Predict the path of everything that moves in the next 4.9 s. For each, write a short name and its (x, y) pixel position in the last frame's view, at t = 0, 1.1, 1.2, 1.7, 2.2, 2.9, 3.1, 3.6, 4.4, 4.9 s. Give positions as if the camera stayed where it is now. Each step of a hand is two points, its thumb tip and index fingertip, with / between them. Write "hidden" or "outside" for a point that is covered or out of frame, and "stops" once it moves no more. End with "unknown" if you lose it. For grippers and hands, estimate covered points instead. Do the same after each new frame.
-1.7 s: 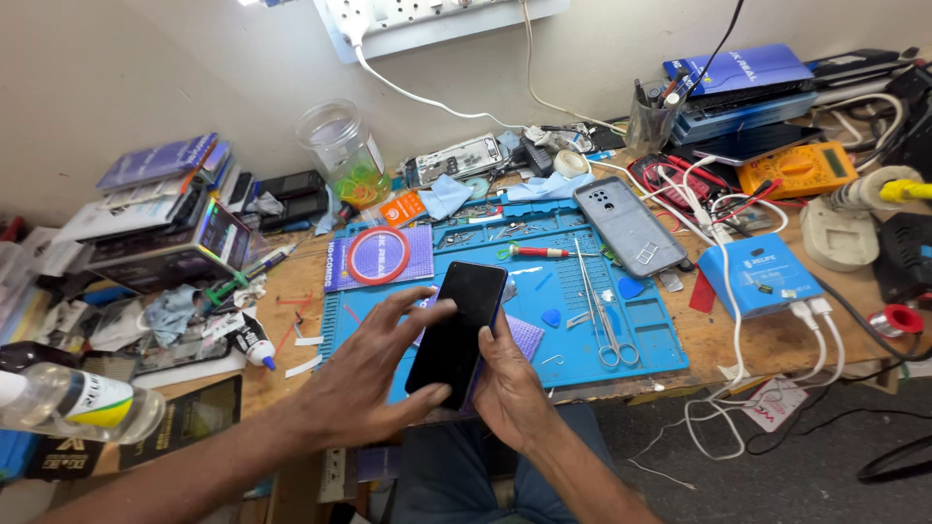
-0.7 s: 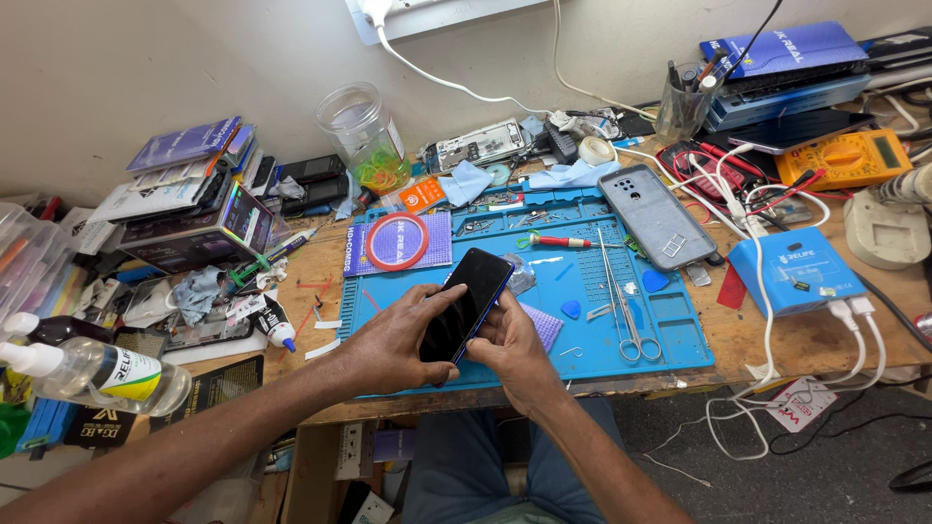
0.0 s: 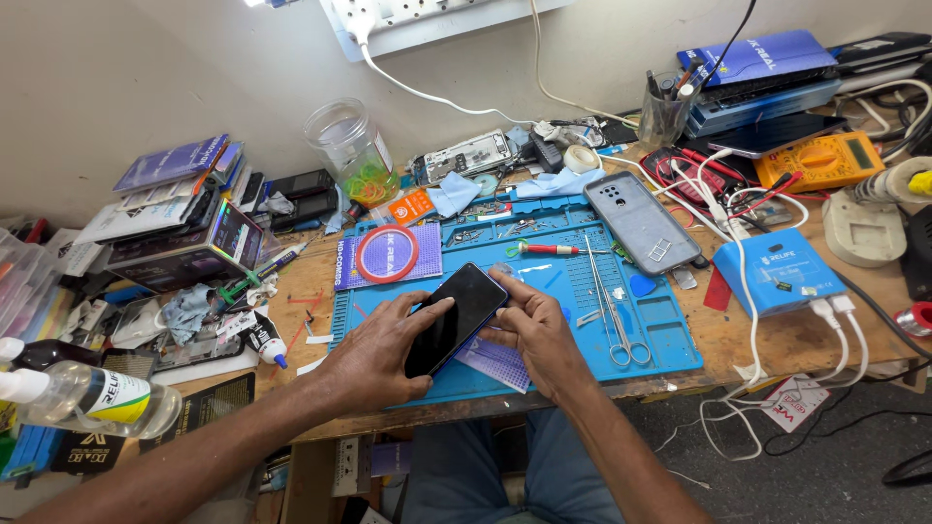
black smartphone with blue frame: (453, 320) (454, 325) (454, 327) (453, 325) (451, 326) (466, 340) (466, 340) (468, 340) (471, 341) (472, 348)
left hand: (424, 386)/(451, 296) (428, 391)/(447, 301) (428, 391)/(445, 302) (424, 391)/(445, 306) (420, 386)/(448, 303) (434, 404)/(455, 316) (434, 401)/(454, 315) (439, 402)/(454, 317) (443, 402)/(457, 322) (447, 410)/(459, 326)
right hand: (499, 310)/(486, 273) (495, 311)/(488, 277) (496, 311)/(487, 276) (502, 301)/(487, 280) (504, 308)/(490, 287) (524, 331)/(504, 299) (524, 331)/(502, 301) (519, 322)/(499, 299) (516, 319)/(505, 301) (519, 320)/(505, 305)

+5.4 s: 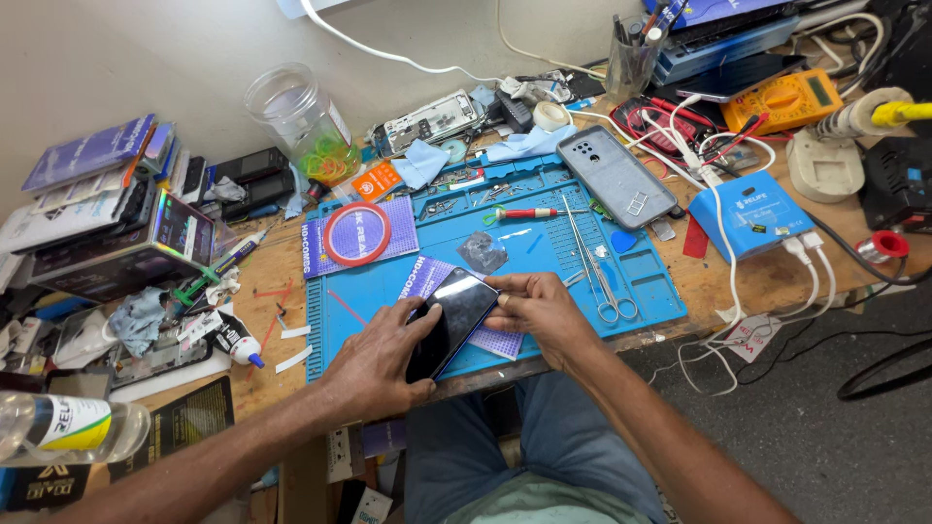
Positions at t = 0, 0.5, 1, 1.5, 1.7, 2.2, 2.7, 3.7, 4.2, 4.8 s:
black smartphone with blue frame: (449, 323) (447, 319) (433, 319) (436, 321) (434, 319) (433, 324) (431, 326) (431, 330) (435, 333) (451, 329)
small blue pry pick: hidden hidden (552, 277) (545, 280) (530, 271) hidden hidden hidden hidden hidden
left hand: (428, 391)/(436, 304) (432, 379)/(439, 292) (403, 379)/(425, 293) (427, 363)/(415, 297) (428, 362)/(425, 287) (417, 355)/(433, 295) (421, 355)/(434, 296) (425, 359)/(435, 298) (421, 354)/(433, 291) (427, 363)/(450, 298)
right hand: (499, 299)/(480, 284) (500, 289)/(484, 273) (555, 289)/(552, 273) (541, 288)/(537, 276) (533, 279)/(523, 263) (499, 291)/(485, 276) (493, 292)/(474, 281) (488, 293)/(473, 287) (501, 291)/(494, 280) (512, 291)/(511, 284)

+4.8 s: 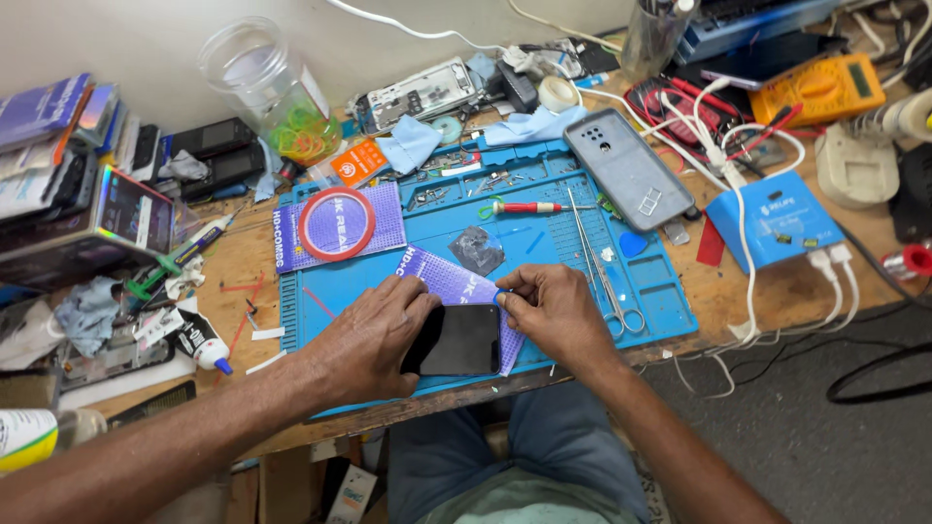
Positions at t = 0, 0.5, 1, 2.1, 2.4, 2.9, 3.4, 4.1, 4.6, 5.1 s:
black smartphone with blue frame: (433, 339) (439, 333) (452, 315) (460, 320) (459, 322) (456, 330) (454, 328) (446, 324) (443, 326) (437, 332)
small blue pry pick: hidden (515, 315) (521, 295) hidden hidden hidden (504, 315) (483, 316) (486, 307) hidden
left hand: (405, 377)/(432, 305) (421, 377)/(426, 303) (472, 349)/(418, 282) (482, 353)/(422, 291) (484, 355)/(426, 305) (470, 366)/(427, 293) (469, 371)/(421, 312) (461, 370)/(417, 318) (459, 370)/(417, 318) (451, 375)/(412, 323)
right hand: (501, 297)/(500, 288) (517, 319)/(512, 302) (512, 301)/(513, 285) (506, 291)/(500, 280) (502, 267)/(499, 259) (543, 307)/(541, 295) (520, 319)/(512, 298) (514, 314)/(499, 308) (524, 309)/(500, 300) (522, 311)/(505, 306)

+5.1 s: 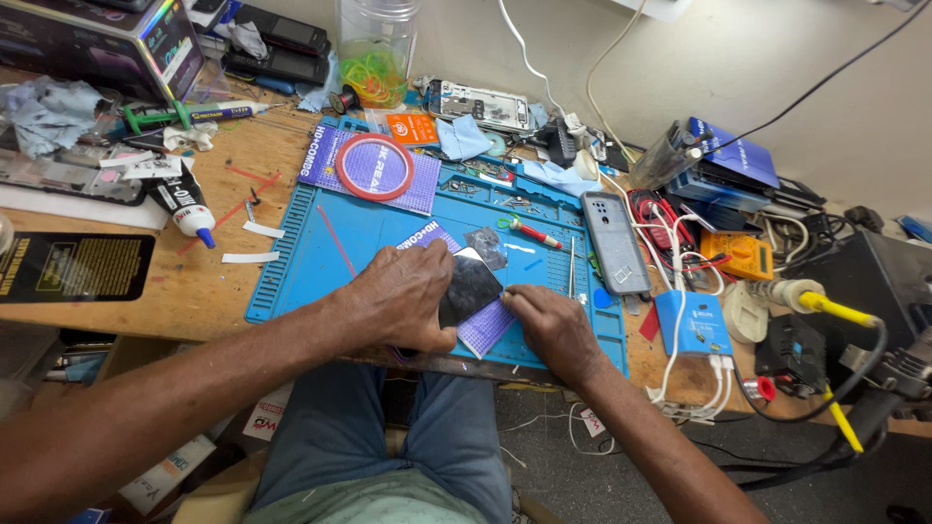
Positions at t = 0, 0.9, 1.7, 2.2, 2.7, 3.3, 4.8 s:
left hand: (450, 337)/(426, 281) (470, 331)/(439, 258) (460, 337)/(439, 267) (459, 338)/(439, 271) (462, 340)/(443, 270) (464, 302)/(453, 260) (411, 303)/(460, 245)
right hand: (517, 309)/(508, 300) (499, 285)/(495, 252) (510, 280)/(491, 262) (510, 282)/(492, 263) (513, 282)/(494, 264) (483, 318)/(479, 266) (545, 317)/(554, 299)

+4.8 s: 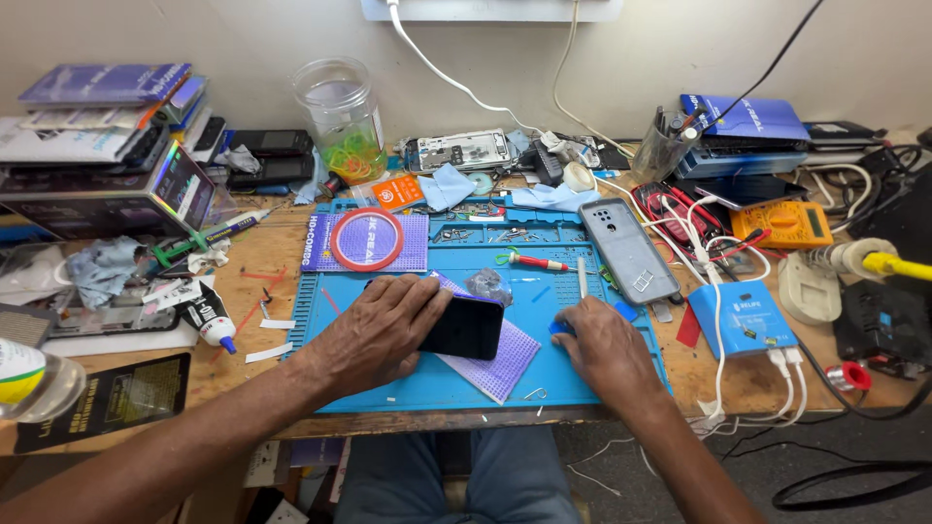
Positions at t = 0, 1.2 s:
small blue pry pick: (559, 327) (501, 293)
left hand: (409, 354)/(442, 288) (422, 336)/(446, 291)
right hand: (554, 339)/(559, 318) (513, 301)/(497, 280)

